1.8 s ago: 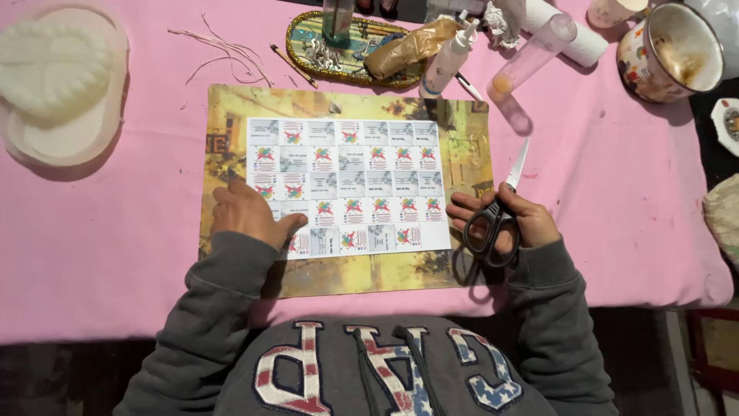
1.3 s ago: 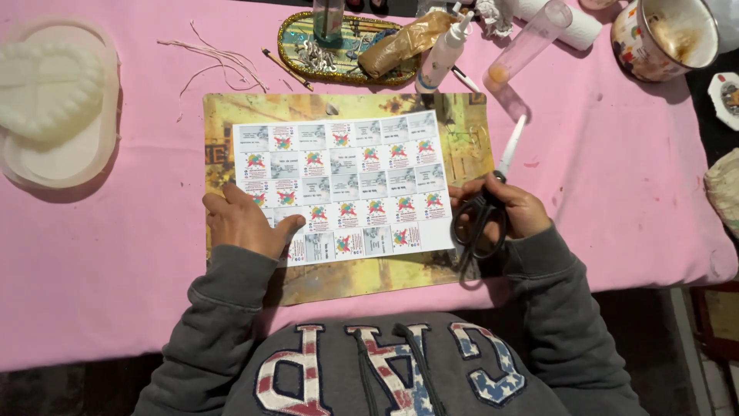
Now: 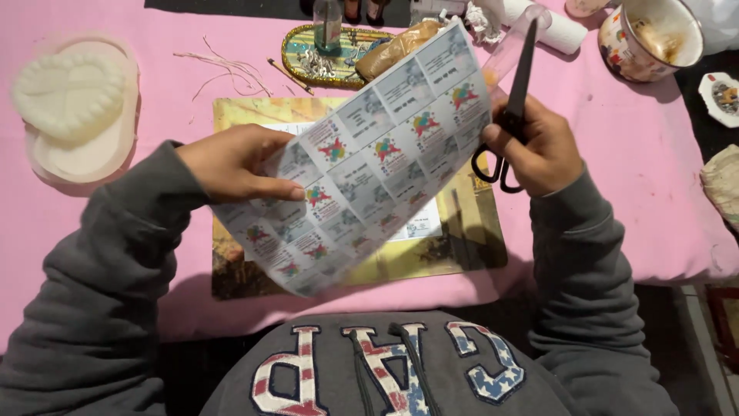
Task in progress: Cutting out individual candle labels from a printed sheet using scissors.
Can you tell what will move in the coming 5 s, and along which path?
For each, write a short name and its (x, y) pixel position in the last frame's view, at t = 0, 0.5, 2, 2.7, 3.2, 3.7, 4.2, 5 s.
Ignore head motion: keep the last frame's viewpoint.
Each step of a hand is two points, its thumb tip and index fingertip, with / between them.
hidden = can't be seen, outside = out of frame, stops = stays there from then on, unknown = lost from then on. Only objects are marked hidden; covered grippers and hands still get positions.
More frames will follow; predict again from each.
black-handled scissors: (513, 113) (488, 231) (379, 270) (394, 230) (399, 229) (394, 231) (381, 238) (382, 240)
printed candle label sheet: (360, 168) (291, 119) (245, 79) (261, 86) (267, 90) (269, 93) (274, 94) (289, 104)
left hand: (297, 195)/(319, 167) (247, 193)/(241, 178) (183, 135)/(178, 117) (201, 137)/(197, 119) (205, 140)/(199, 122) (209, 140)/(205, 124) (213, 147)/(212, 132) (228, 153)/(229, 142)
right hand: (491, 130)/(489, 117) (494, 225)/(480, 208) (398, 318)/(355, 270) (401, 268)/(366, 235) (403, 261)/(371, 229) (396, 263)/(367, 234) (377, 279)/(363, 234) (380, 274)/(360, 245)

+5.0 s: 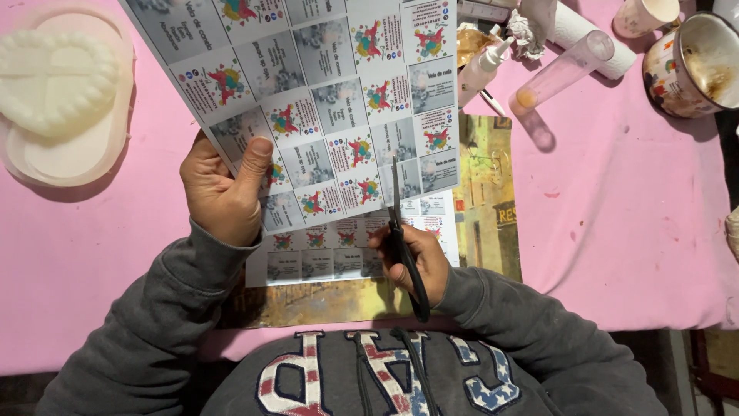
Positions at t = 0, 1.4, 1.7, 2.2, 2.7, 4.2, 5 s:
black-handled scissors: (400, 240) (463, 203) (477, 195) (505, 176) (489, 164) (661, 105) (386, 262)
printed candle label sheet: (323, 102) (326, 93) (329, 93) (352, 97) (341, 100) (329, 115) (252, 92)
left hand: (261, 144)/(262, 134) (268, 152)/(270, 141) (268, 153)/(270, 142) (283, 163)/(287, 147) (280, 160)/(280, 143) (331, 190)/(345, 183) (297, 169)/(313, 155)
right hand: (398, 273)/(376, 245) (437, 218)/(432, 202) (457, 204)/(449, 191) (487, 180)/(471, 168) (447, 195)/(455, 170) (635, 108)/(630, 81) (386, 294)/(365, 263)

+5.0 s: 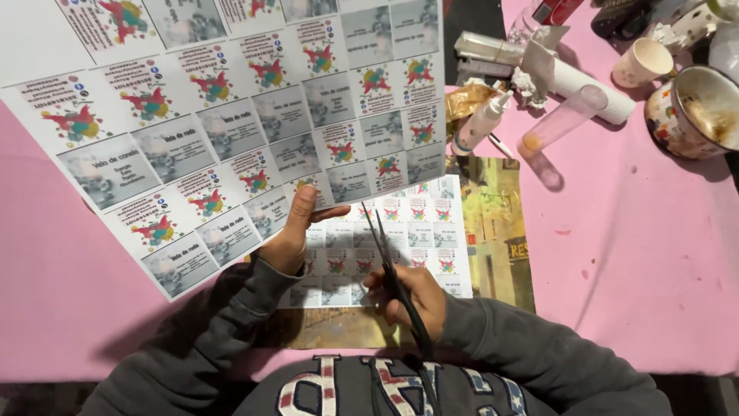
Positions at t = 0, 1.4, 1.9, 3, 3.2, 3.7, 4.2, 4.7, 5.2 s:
black-handled scissors: (391, 278) (399, 261) (398, 261) (396, 264) (396, 265) (400, 264) (403, 262) (408, 263) (411, 261)
printed candle label sheet: (271, 121) (305, 151) (305, 150) (294, 150) (295, 151) (305, 162) (315, 166) (324, 170) (333, 175)
left hand: (309, 189)/(324, 177) (331, 219)/(350, 210) (331, 219)/(348, 210) (328, 218)/(342, 207) (329, 220)/(345, 209) (337, 228)/(353, 220) (340, 232)/(359, 232) (345, 238)/(366, 239) (352, 240)/(369, 231)
right hand: (390, 309)/(372, 280) (394, 289)/(370, 268) (392, 289)/(371, 270) (383, 291)/(376, 278) (382, 292)/(376, 280) (385, 289)/(378, 279) (388, 289)/(380, 280) (389, 283)/(383, 277) (388, 274)/(379, 265)

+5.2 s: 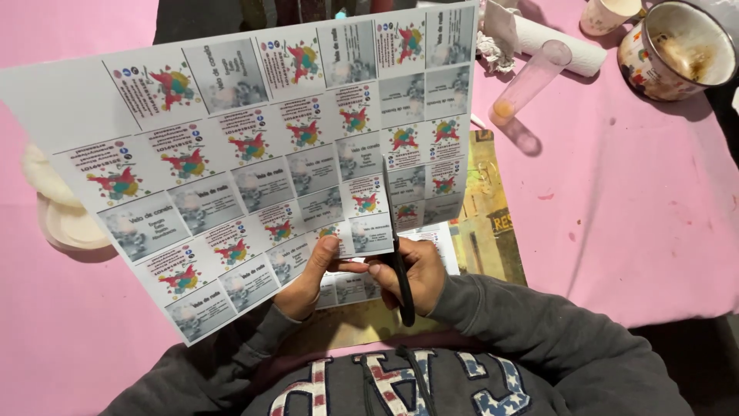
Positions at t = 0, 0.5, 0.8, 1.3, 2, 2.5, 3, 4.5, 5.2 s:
black-handled scissors: (396, 250) (399, 249) (400, 248) (407, 244) (413, 241) (417, 235) (417, 235) (426, 223) (428, 224)
printed candle label sheet: (300, 173) (304, 176) (309, 180) (317, 185) (328, 194) (334, 198) (335, 203) (340, 213) (343, 213)
left hand: (329, 238)/(348, 225) (329, 240)/(352, 235) (335, 244)/(356, 235) (342, 252)/(364, 253) (349, 259)/(366, 260) (353, 262)/(372, 270) (353, 266)/(371, 272) (360, 276)/(374, 278) (363, 276)/(377, 270)
right hand: (373, 267)/(363, 259) (378, 268)/(363, 257) (379, 266)/(367, 254) (381, 264)/(371, 251) (378, 265)/(374, 248) (381, 265)/(378, 243) (382, 268)/(379, 242) (388, 261)/(385, 235) (389, 260)/(385, 231)

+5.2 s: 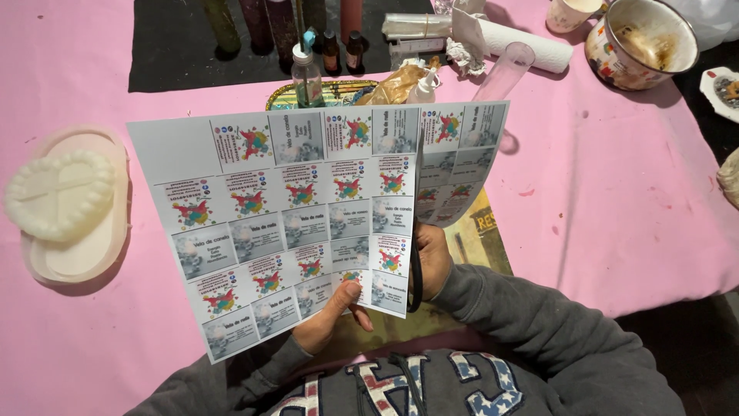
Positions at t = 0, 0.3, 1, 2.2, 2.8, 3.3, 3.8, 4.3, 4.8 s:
black-handled scissors: (415, 229) (416, 231) (419, 227) (427, 212) (431, 210) (433, 210) (433, 208) (443, 196) (474, 183)
printed candle label sheet: (331, 224) (333, 225) (334, 225) (337, 228) (340, 228) (337, 229) (331, 228) (315, 229) (243, 173)
narrow two-column strip of labels: hidden hidden hidden hidden hidden hidden hidden (472, 158) (427, 178)
left hand: (355, 285)/(369, 277) (356, 287)/(370, 286) (356, 288)/(374, 292) (357, 289)/(375, 292) (358, 291)/(373, 287) (359, 292)/(373, 286) (359, 293)/(373, 289) (356, 291)/(368, 290) (269, 247)/(276, 237)
right hand: (379, 267)/(374, 239) (380, 264)/(375, 238) (387, 253)/(381, 236) (394, 236)/(386, 224) (398, 234)/(391, 222) (396, 234)/(391, 215) (400, 235)/(392, 216) (403, 224)/(398, 210) (444, 174)/(482, 153)

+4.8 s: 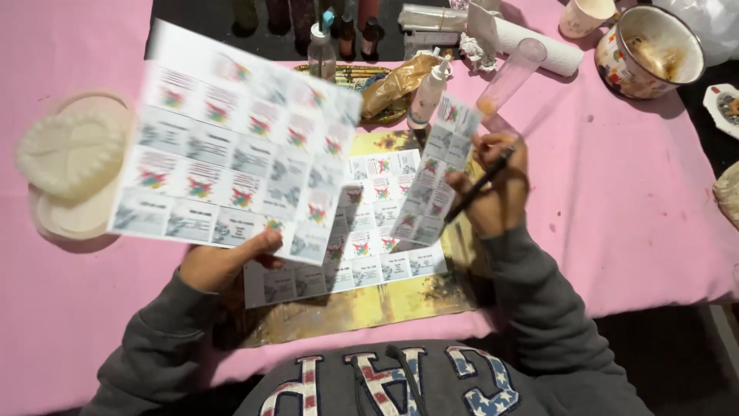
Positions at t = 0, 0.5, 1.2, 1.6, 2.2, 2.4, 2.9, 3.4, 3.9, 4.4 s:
black-handled scissors: (483, 183) (435, 192) (476, 153) (470, 147) (402, 262) (390, 257) (380, 265) stops
printed candle label sheet: (248, 153) (285, 160) (355, 185) (304, 145) (295, 93) (298, 101) (304, 138) (318, 146) stops
narrow two-column strip of labels: (436, 173) (463, 210) stops
left hand: (269, 230)/(276, 221) (312, 236)/(314, 223) (295, 229)/(300, 199) (268, 187)/(265, 176) (240, 145)/(239, 137) (244, 155)/(240, 145) (254, 195)/(251, 183) (261, 207)/(259, 198) stops
right hand: (453, 170)/(493, 153) (415, 183)/(421, 179) (429, 178)/(458, 167) (442, 158)/(454, 135) (404, 294)/(400, 280) (383, 286)/(380, 270) (381, 296)/(367, 285) stops

